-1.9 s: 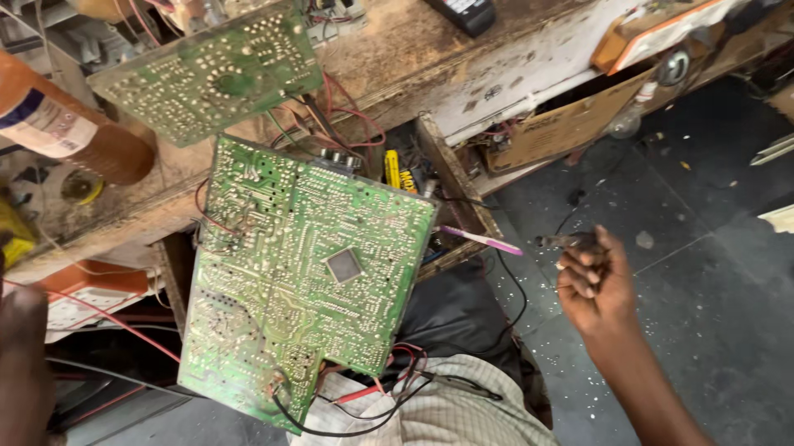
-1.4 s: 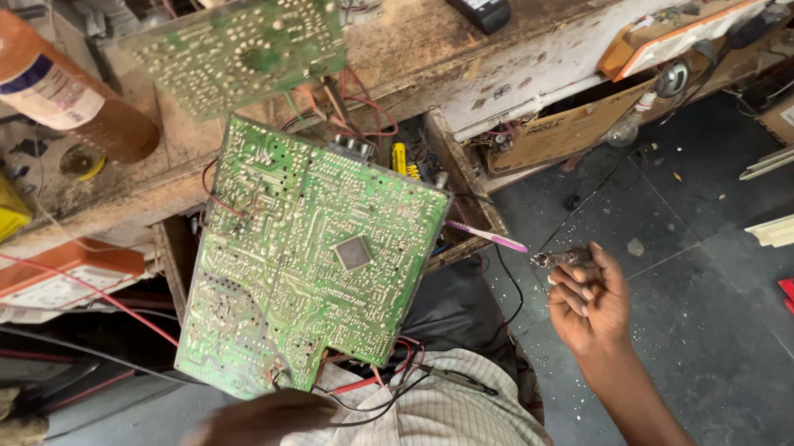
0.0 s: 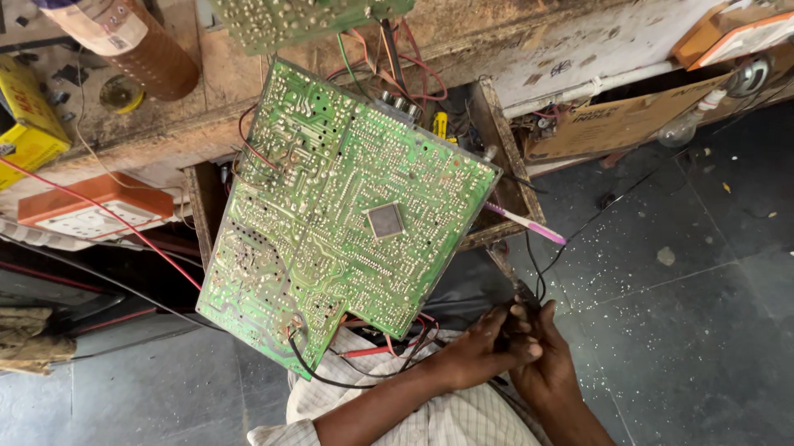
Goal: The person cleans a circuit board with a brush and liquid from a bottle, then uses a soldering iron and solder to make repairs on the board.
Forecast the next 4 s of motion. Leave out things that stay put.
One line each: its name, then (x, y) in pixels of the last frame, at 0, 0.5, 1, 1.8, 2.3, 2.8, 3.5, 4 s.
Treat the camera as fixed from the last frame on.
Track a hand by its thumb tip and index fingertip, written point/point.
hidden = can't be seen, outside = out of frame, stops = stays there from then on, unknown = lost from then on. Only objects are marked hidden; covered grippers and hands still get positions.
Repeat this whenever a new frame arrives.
black-handled soldering iron: (521, 292) (531, 295) (538, 302) (540, 287) (544, 287) (578, 292) outside outside
left hand: (537, 355)/(521, 317) (540, 344)/(533, 308) (545, 348)/(536, 298) (539, 351)/(526, 305) (543, 364)/(524, 318) (516, 411)/(529, 373) (298, 389)/(330, 356) (281, 377)/(308, 338)
right hand: (556, 291)/(515, 290) (561, 293)/(521, 290) (565, 296)/(527, 295) (579, 297)/(534, 300) (573, 302)/(543, 298) (618, 295)/(588, 287) outside/(623, 1) outside

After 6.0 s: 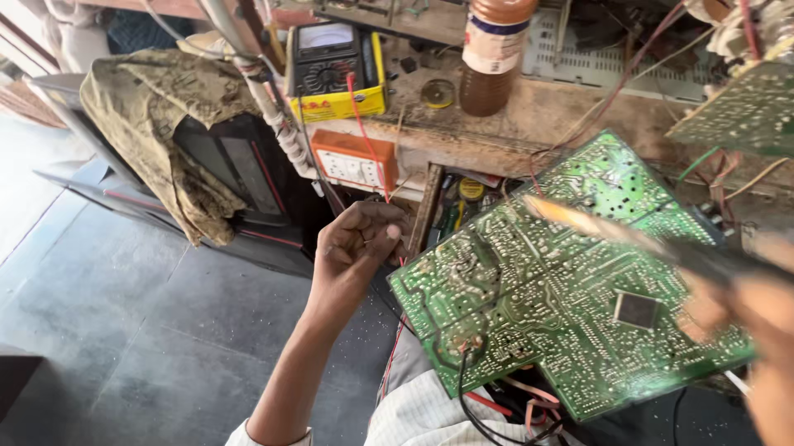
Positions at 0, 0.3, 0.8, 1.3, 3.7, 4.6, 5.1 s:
black-handled soldering iron: hidden (491, 94) (479, 88) (475, 87) hidden hidden hidden
large green circuit board: (574, 287) (574, 287) (574, 287) (574, 287) (574, 287) (582, 302) (550, 306)
left hand: (394, 229)/(399, 216) (368, 242)/(372, 230) (396, 268)/(398, 260) (416, 315)/(421, 315) (488, 369)/(493, 362) (524, 264)/(555, 240) (491, 247)/(498, 222)

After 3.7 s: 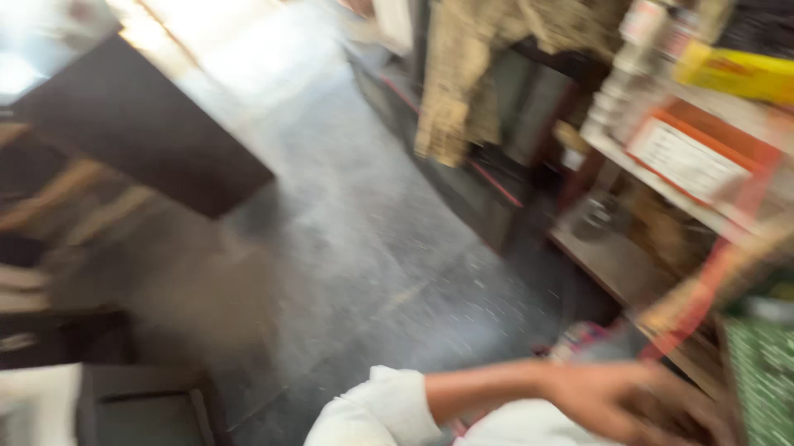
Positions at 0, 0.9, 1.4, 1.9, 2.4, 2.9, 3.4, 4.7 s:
small green solder spool: hidden hidden hidden hidden (570, 263) outside outside (644, 428)
large green circuit board: (765, 378) outside outside outside stops
left hand: outside outside (782, 342)/outside (742, 354)/outside (569, 269)/(590, 254) outside outside outside/(677, 433)

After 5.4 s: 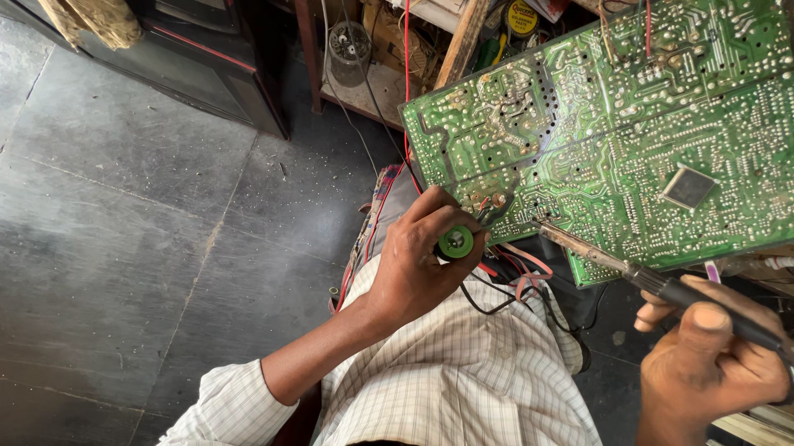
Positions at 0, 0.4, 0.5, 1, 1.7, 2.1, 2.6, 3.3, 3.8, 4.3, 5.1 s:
small green solder spool: (455, 242) (439, 235) (404, 225) (422, 242) (445, 263) (450, 270) stops
left hand: (483, 242)/(473, 232) (468, 237)/(456, 235) (442, 226)/(429, 235) (444, 250)/(469, 215) (459, 240)/(475, 237) (481, 246)/(476, 234) (483, 249)/(478, 237) (482, 252)/(479, 236) (481, 255)/(480, 237) (484, 255)/(479, 241) (477, 253)/(477, 250)

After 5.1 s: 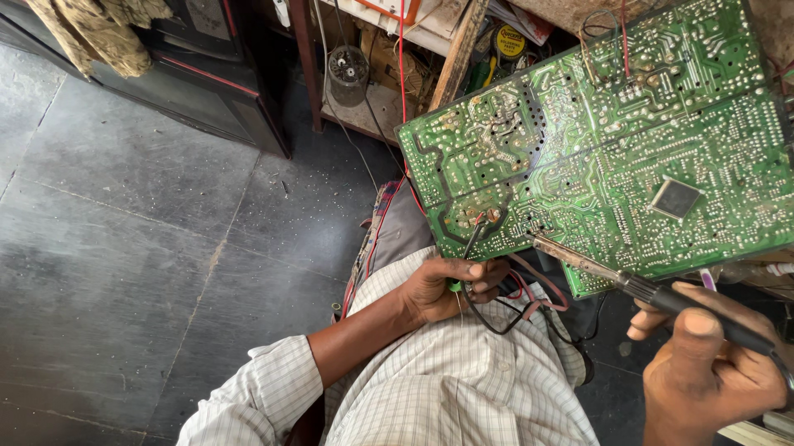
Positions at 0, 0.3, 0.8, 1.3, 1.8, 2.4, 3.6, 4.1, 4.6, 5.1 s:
black-handled soldering iron: (634, 285) (638, 288) (637, 284) (641, 286) (631, 285) (633, 286) (626, 301) stops
right hand: (689, 317)/(677, 307) (693, 322)/(682, 307) (691, 318)/(681, 305) (694, 319)/(683, 307) (686, 319)/(675, 307) (687, 320)/(675, 307) (662, 332)/(666, 317) stops

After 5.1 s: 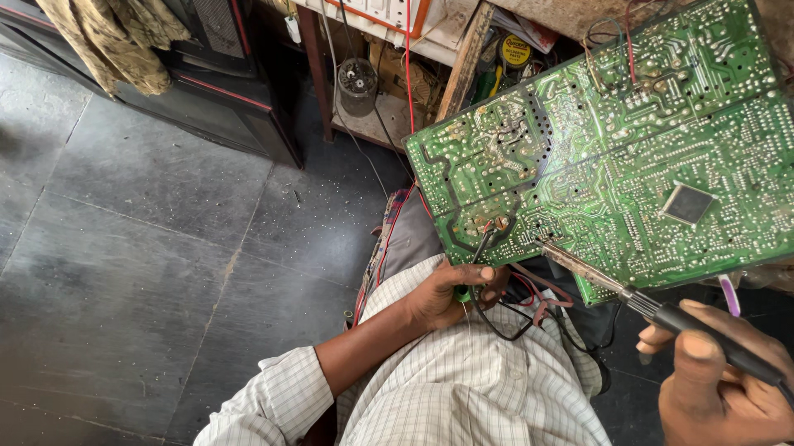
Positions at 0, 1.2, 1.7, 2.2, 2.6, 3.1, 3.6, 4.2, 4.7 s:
black-handled soldering iron: (644, 304) (645, 306) (639, 302) (636, 308) (636, 306) (632, 308) stops
left hand: (489, 274)/(493, 274) (507, 249)/(519, 252) (449, 224)/(501, 255) (486, 287)/(496, 269) (509, 269)/(508, 271) (510, 268)/(510, 269) stops

